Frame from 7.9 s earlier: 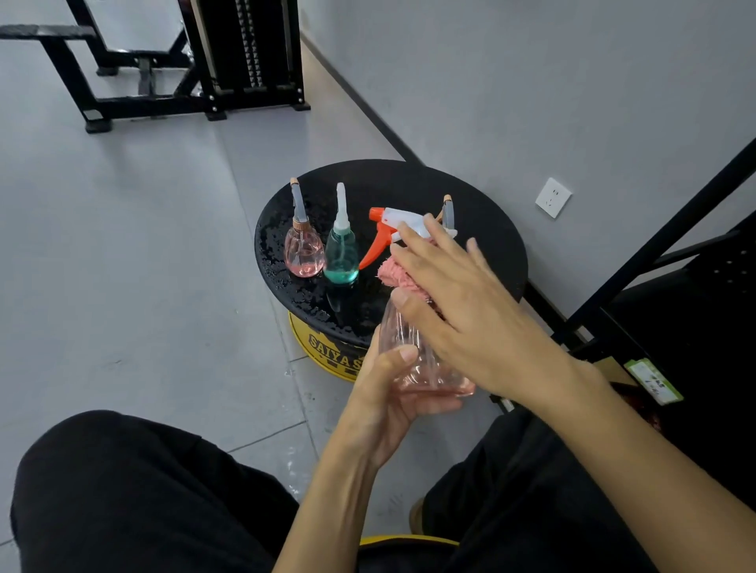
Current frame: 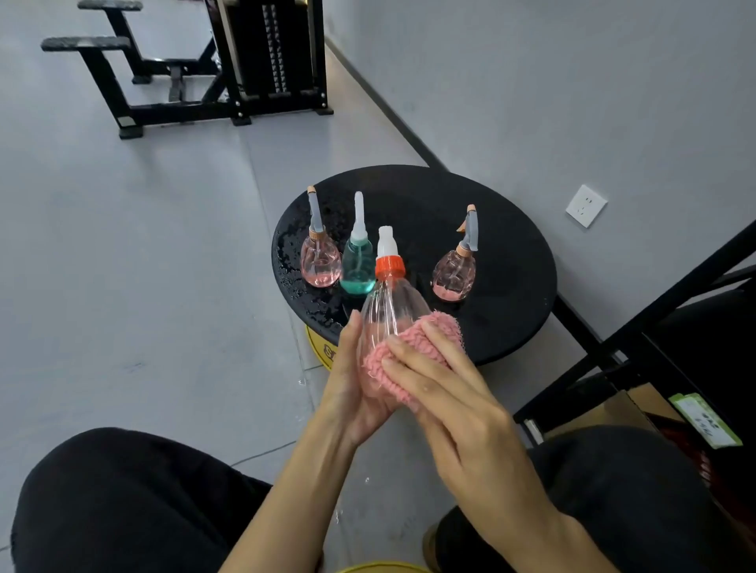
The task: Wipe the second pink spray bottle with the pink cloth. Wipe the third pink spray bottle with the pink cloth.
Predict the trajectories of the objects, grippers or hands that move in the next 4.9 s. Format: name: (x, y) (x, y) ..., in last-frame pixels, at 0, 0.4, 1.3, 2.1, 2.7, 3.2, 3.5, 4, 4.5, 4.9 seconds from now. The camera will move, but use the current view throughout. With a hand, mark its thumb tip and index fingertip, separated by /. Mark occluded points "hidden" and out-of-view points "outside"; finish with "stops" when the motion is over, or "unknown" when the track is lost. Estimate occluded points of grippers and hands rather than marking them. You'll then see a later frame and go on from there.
pink spray bottle with white and orange trigger: (393, 317) (397, 271) (410, 260) (401, 264) stops
pink spray bottle with gray and peach trigger: (456, 266) (456, 266) (456, 266) (456, 266) (463, 267) (455, 286) (450, 288) (427, 292) (416, 323) (410, 351)
pink cloth: (413, 353) (443, 338) (462, 307) (484, 303) (497, 299) (507, 301) (503, 273) (440, 274) (416, 332) (408, 299)
left hand: (373, 320)/(416, 324) (406, 287)/(415, 280) (418, 283)/(409, 256) (434, 290)/(433, 263) (468, 296)/(451, 259) (463, 315)/(451, 284) (464, 305)/(455, 285) (387, 261)/(460, 276) (377, 304)/(431, 305) (391, 324)/(445, 320)
right hand: (416, 392)/(384, 348) (455, 320)/(436, 301) (473, 290)/(458, 280) (495, 286)/(481, 273) (508, 284)/(497, 269) (522, 283)/(510, 269) (517, 255)/(503, 238) (437, 307)/(415, 260) (413, 378)/(411, 293) (419, 317)/(410, 257)

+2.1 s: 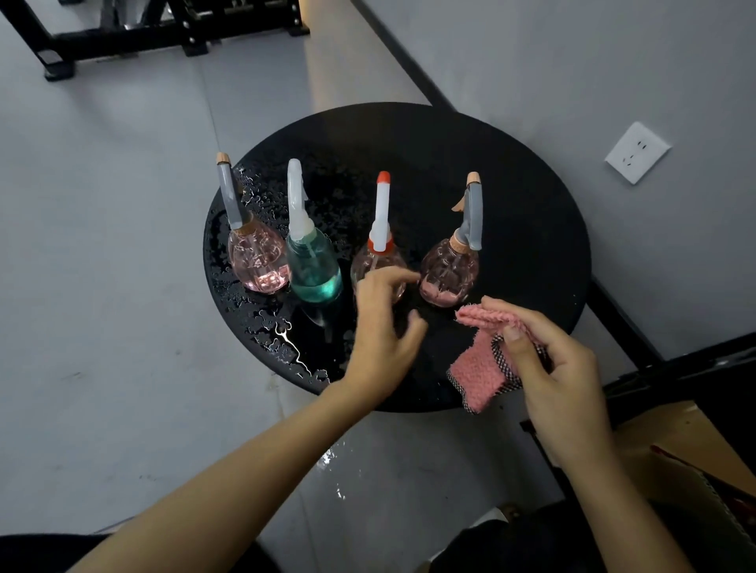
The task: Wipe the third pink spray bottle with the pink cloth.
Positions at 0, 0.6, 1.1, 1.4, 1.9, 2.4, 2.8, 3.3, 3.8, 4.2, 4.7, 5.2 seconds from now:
pink spray bottle with gray and peach trigger: (452, 260) (461, 260) (449, 295) (430, 337) (340, 481) (308, 571) outside outside outside outside outside outside
pink cloth: (488, 356) (509, 344) (527, 355) (525, 344) (324, 568) outside outside outside outside outside hidden hidden
left hand: (413, 314)/(412, 274) (468, 304)/(445, 246) (459, 340)/(443, 288) (451, 380)/(441, 322) (207, 444)/(428, 405) (204, 530)/(349, 510) outside outside outside outside outside outside
right hand: (507, 328)/(485, 302) (528, 319)/(511, 294) (555, 326)/(534, 297) (556, 312)/(527, 271) outside/(260, 481) outside outside/(215, 514) outside/(234, 432) outside/(228, 449) unknown

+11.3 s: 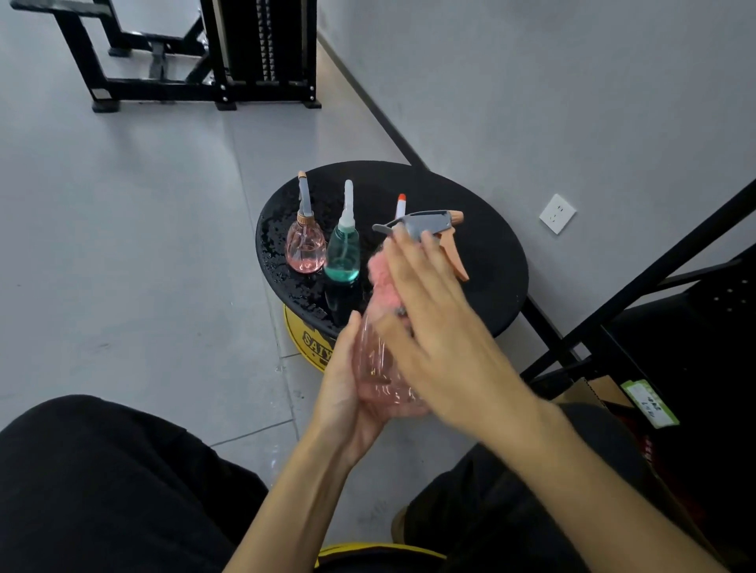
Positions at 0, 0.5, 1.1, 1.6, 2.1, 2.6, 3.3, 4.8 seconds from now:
pink spray bottle with gray and peach trigger: (390, 328) (391, 316) (397, 321) (399, 320) (396, 323) (407, 332) (413, 330) (412, 325)
pink cloth: (386, 281) (401, 241) (419, 192) (431, 204) (414, 214) (417, 223) (425, 215) (409, 212)
left hand: (363, 320)/(411, 326) (348, 310)/(380, 321) (358, 306)/(418, 320) (389, 336)/(426, 310) (403, 368)/(432, 322) (422, 376)/(441, 331) (430, 377)/(443, 332) (426, 381)/(441, 335)

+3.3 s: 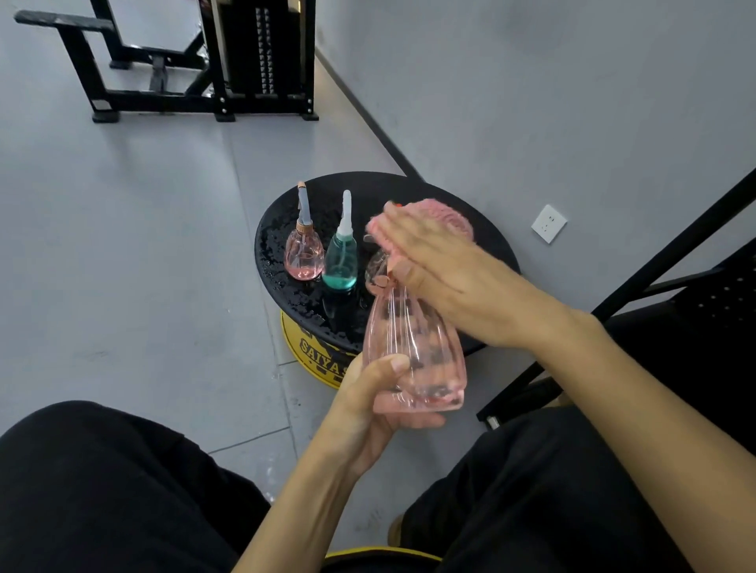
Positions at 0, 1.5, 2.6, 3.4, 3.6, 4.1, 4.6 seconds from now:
pink cloth: (422, 223) (407, 221) (426, 227) (432, 216) (430, 227) (407, 228) (406, 231)
left hand: (428, 373)/(440, 334) (424, 377)/(438, 337) (407, 366)/(424, 318) (428, 377)/(444, 343) (422, 375)/(435, 340) (425, 374)/(439, 328) (425, 373)/(436, 333)
right hand: (395, 257)/(382, 212) (411, 242)/(402, 200) (402, 282)/(400, 221) (397, 240)/(385, 205) (373, 272)/(359, 231) (394, 258)/(393, 202) (382, 273)/(379, 217)

